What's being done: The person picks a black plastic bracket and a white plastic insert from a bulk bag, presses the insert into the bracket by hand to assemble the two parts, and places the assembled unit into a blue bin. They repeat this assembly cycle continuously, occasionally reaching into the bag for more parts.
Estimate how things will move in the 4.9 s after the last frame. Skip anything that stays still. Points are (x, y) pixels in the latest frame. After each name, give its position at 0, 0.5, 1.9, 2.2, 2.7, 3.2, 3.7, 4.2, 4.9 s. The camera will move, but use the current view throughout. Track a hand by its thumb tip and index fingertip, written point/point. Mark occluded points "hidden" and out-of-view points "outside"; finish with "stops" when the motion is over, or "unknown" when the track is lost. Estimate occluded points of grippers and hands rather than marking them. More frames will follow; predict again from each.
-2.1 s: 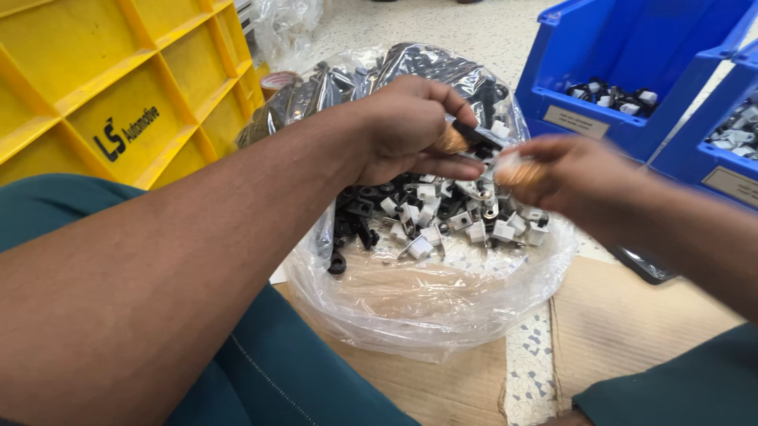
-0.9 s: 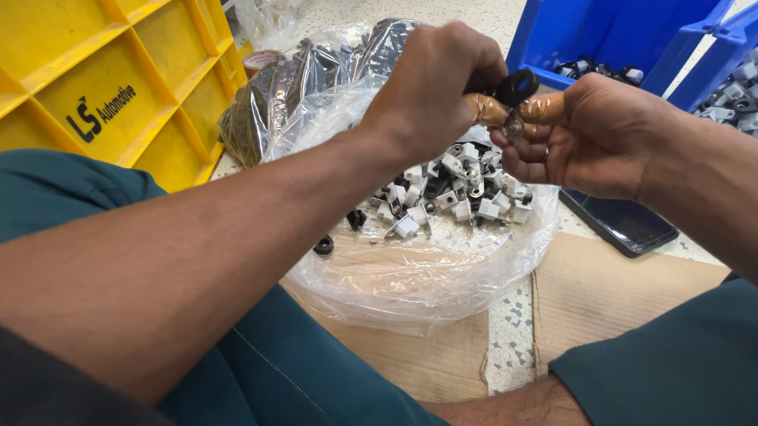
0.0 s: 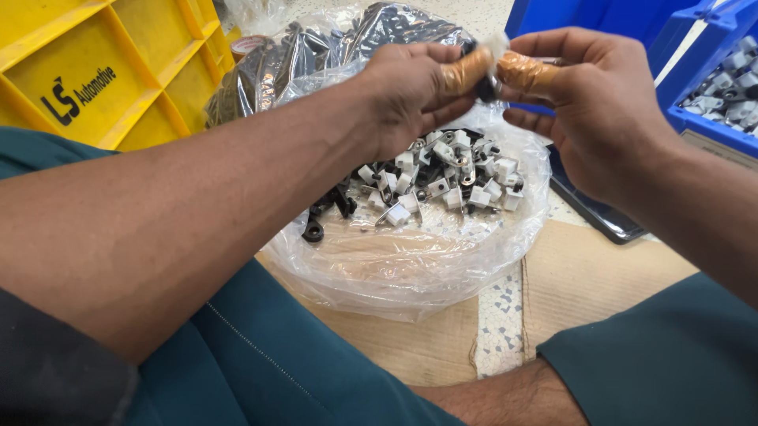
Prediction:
black plastic bracket: (484, 83) (504, 109) (532, 106) (528, 125) (487, 103) (450, 98) (494, 119) (498, 129) (518, 121)
white plastic insert: (495, 49) (521, 86) (545, 82) (542, 102) (490, 83) (468, 92) (472, 84) (479, 85) (498, 85)
left hand: (460, 71)/(466, 61) (500, 72)/(506, 92) (529, 64)/(533, 80) (523, 87)/(522, 101) (495, 72)/(493, 104) (478, 122)/(468, 111) (473, 90)/(487, 112) (490, 98)/(495, 113) (502, 107)/(507, 114)
right hand: (519, 73)/(508, 55) (540, 61)/(512, 52) (547, 40)/(515, 47) (539, 54)/(501, 62) (516, 67)/(501, 79) (500, 112)/(491, 116) (507, 92)/(493, 96) (506, 80)/(486, 90) (520, 77)/(497, 77)

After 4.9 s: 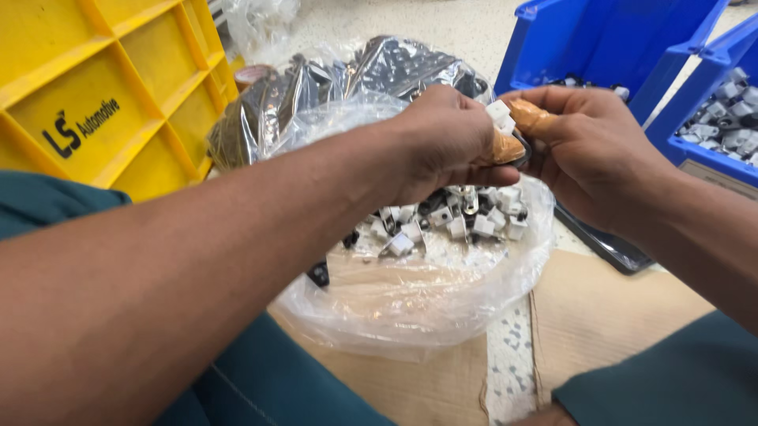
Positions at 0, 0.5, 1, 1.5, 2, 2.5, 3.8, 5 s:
black plastic bracket: (521, 151) (532, 46) hidden hidden hidden hidden hidden hidden
white plastic insert: (500, 116) (551, 27) hidden hidden hidden hidden hidden hidden
black plastic bracket: hidden hidden hidden hidden (476, 136) (493, 128) (503, 151) (524, 157)
white plastic insert: hidden hidden hidden hidden (522, 142) (520, 141) (521, 110) (527, 131)
left hand: (505, 138)/(509, 144) (414, 151)/(406, 138) (352, 261)/(361, 241) (375, 229)/(370, 224) (480, 142)/(491, 145) (487, 142)/(504, 143) (481, 144)/(490, 121) (500, 117)/(521, 136)
right hand: (522, 108)/(498, 108) (556, 40)/(524, 35) (403, 253)/(387, 228) (449, 239)/(451, 214) (530, 157)/(517, 144) (537, 159)/(513, 142) (535, 124)/(527, 112) (553, 109)/(523, 119)

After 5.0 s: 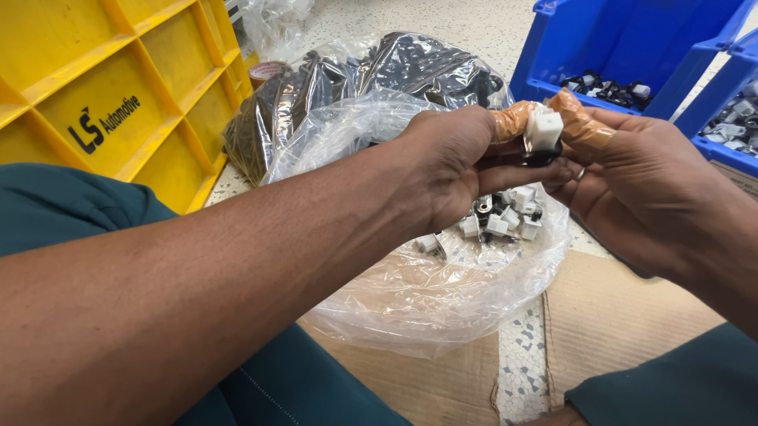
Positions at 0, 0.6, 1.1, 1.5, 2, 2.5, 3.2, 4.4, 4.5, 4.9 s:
black plastic bracket: (540, 156) (538, 170) (549, 193) (537, 198) (478, 138) (549, 153) (556, 153) hidden hidden hidden
white plastic insert: (544, 129) (554, 148) (564, 169) (554, 174) (496, 125) (519, 117) (531, 116) hidden hidden hidden
left hand: (516, 115)/(537, 134) (542, 126)/(550, 146) (547, 149)/(549, 167) (539, 154)/(536, 174) (498, 157)/(491, 142) (518, 138)/(530, 137) (541, 142)/(553, 135) (356, 244)/(364, 223) (358, 237)/(365, 228) (363, 250)/(365, 246)
right hand: (571, 107)/(540, 117) (574, 107)/(534, 116) (559, 116)/(524, 124) (541, 138)/(512, 139) (554, 129)/(525, 143) (560, 123)/(539, 127) (572, 109)/(532, 107) (451, 233)/(437, 202) (459, 246)/(435, 217) (468, 250)/(451, 231)

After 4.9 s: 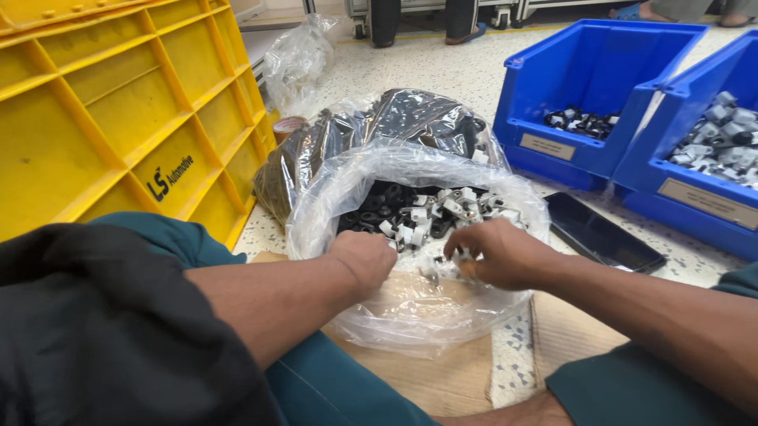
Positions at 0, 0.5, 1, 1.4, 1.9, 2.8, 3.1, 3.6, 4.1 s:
black plastic bracket: hidden (459, 206) (480, 179) (487, 161) (509, 155) (500, 185) (498, 180) (510, 197) (516, 187)
white plastic insert: hidden (508, 199) (517, 188) (516, 174) (520, 175) (515, 148) (501, 152) (512, 177) (524, 166)
left hand: (375, 275)/(376, 271) (446, 191)/(454, 189) (482, 187)/(489, 167) (483, 182)/(489, 171) (500, 179)/(504, 154) (490, 168)/(499, 158) (482, 157)/(502, 145) (496, 160)/(515, 180) (518, 151)/(531, 166)
right hand: (468, 269)/(452, 254) (522, 207)/(511, 193) (523, 194)/(501, 181) (523, 180)/(510, 171) (534, 176)/(509, 173) (531, 163)/(520, 153) (529, 173)/(505, 174) (540, 151)/(514, 160) (544, 140)/(513, 149)

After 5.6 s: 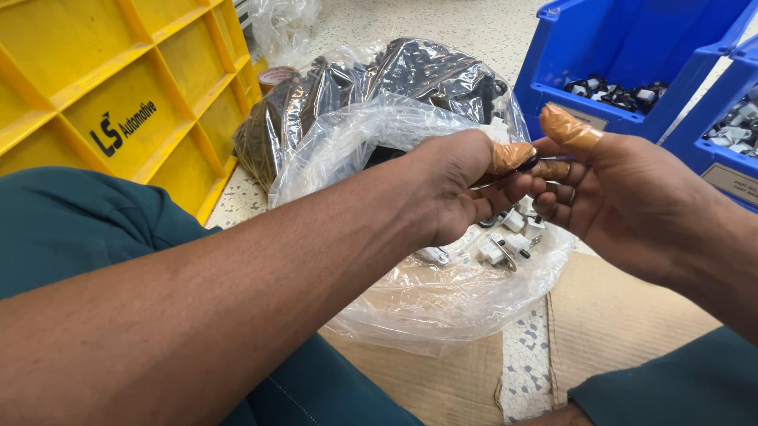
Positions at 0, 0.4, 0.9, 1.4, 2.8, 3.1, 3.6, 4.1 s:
black plastic bracket: (528, 162) (554, 165) (564, 172) (574, 37) hidden hidden hidden hidden
white plastic insert: (495, 131) (524, 131) (538, 134) (588, 20) hidden hidden hidden hidden
black plastic bracket: (387, 250) (387, 250) (387, 250) (387, 250) (407, 54) (412, 59) (461, 77) (514, 121)
white plastic insert: (432, 254) (432, 254) (432, 254) (432, 254) (393, 268) (393, 261) (533, 148) (555, 137)
left hand: (521, 146)/(541, 157) (532, 138)/(547, 164) (541, 153)/(542, 156) (417, 149)/(403, 138) (433, 65)/(436, 78) (430, 75)/(439, 85) (494, 92)/(488, 93) (511, 157)/(514, 140)
right hand: (559, 123)/(533, 151) (567, 135)/(545, 134) (556, 136)/(529, 125) (616, 61)/(589, 68) (396, 278)/(405, 263) (389, 270)/(384, 249) (554, 178)/(528, 150) (551, 161)/(539, 146)

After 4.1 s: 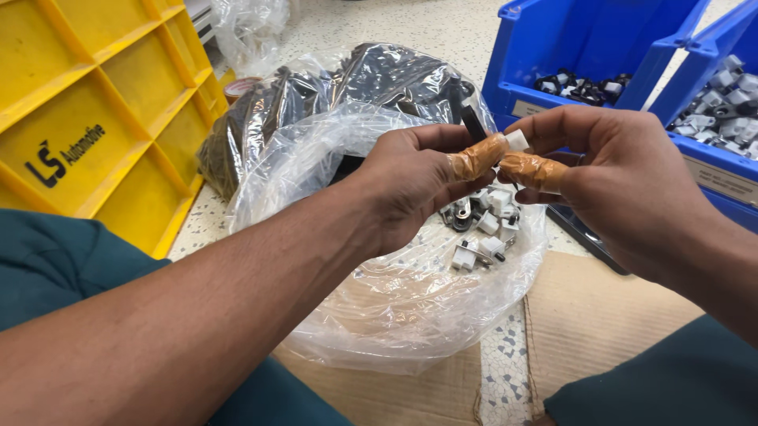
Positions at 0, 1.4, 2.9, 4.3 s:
black plastic bracket: (474, 127) (492, 153) (517, 162) (522, 205)
white plastic insert: (515, 142) (504, 112) (516, 133) (535, 179)
left hand: (479, 161)/(482, 143) (471, 141)/(483, 122) (498, 122)/(520, 139) (519, 157)/(524, 169)
right hand: (517, 163)/(506, 148) (527, 135)/(512, 129) (539, 117)/(506, 125) (537, 127)/(499, 129)

